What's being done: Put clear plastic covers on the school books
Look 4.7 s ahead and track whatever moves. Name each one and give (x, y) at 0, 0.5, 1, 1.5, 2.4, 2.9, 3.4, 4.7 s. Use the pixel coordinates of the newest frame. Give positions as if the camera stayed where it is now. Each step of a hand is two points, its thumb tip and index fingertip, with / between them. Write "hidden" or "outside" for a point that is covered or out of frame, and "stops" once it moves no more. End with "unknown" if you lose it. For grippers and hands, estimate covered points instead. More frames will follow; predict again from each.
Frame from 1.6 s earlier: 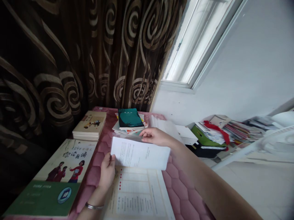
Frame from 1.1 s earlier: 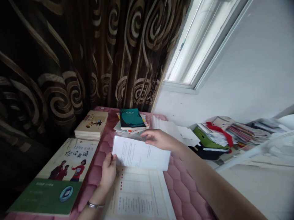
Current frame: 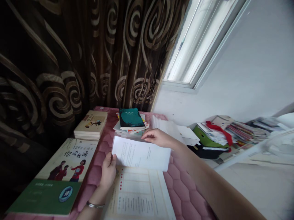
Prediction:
right hand: (143, 140)/(141, 141) (149, 142)/(148, 140) (157, 144)/(161, 143) (163, 140)/(161, 140) (162, 145)/(162, 145) (160, 146)/(163, 144) (165, 147)/(161, 144) (152, 141)/(153, 143)

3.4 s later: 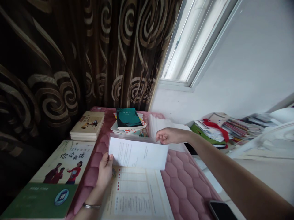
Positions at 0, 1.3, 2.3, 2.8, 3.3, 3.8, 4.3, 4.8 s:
right hand: (162, 146)/(158, 143) (148, 140)/(150, 142) (161, 153)/(160, 152) (161, 154)/(160, 159) (159, 157)/(159, 160) (159, 155)/(159, 159) stops

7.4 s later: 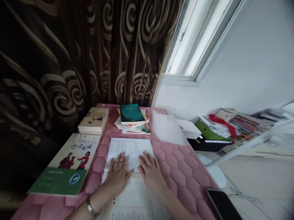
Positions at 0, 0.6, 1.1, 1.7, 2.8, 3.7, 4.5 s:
left hand: (129, 171)/(127, 158) (130, 150)/(126, 140) (126, 150)/(124, 140) (122, 146)/(115, 138) (114, 168)/(112, 157) (114, 168)/(111, 158) (118, 158)/(117, 149)
right hand: (141, 165)/(139, 157) (140, 167)/(138, 157) (123, 149)/(125, 140) (140, 147)/(144, 139) (108, 148)/(116, 142) (108, 142)/(115, 141) (132, 159)/(131, 153)

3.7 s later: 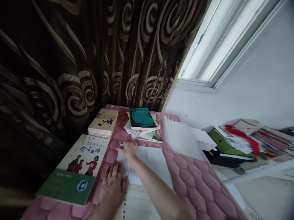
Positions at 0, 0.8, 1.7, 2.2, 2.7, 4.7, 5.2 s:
left hand: (122, 177)/(120, 165) (128, 166)/(126, 156) (129, 155)/(123, 143) (129, 154)/(126, 144) (138, 160)/(139, 151) (171, 180)/(165, 166) (166, 178)/(160, 162)
right hand: (117, 146)/(124, 146) (143, 169)/(141, 161) (149, 154)/(155, 148) (141, 154)/(145, 147) (160, 156)/(160, 148) (160, 151)/(164, 152) (166, 166)/(160, 159)

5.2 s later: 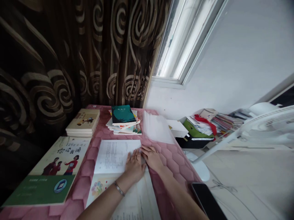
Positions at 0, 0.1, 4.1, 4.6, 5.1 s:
blue math textbook with clear plastic cover: (120, 176) (122, 175) (133, 163) (119, 163) (114, 164)
left hand: (144, 163)/(139, 152) (132, 161)/(130, 151) (139, 171)/(135, 158) unknown

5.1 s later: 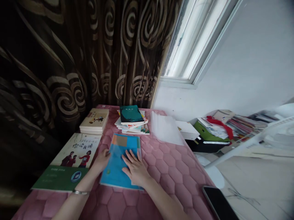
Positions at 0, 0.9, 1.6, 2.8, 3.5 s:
right hand: (122, 169)/(121, 156) (122, 169)/(123, 155) (122, 155)/(126, 144) (111, 174)/(115, 159) (127, 147)/(129, 139)

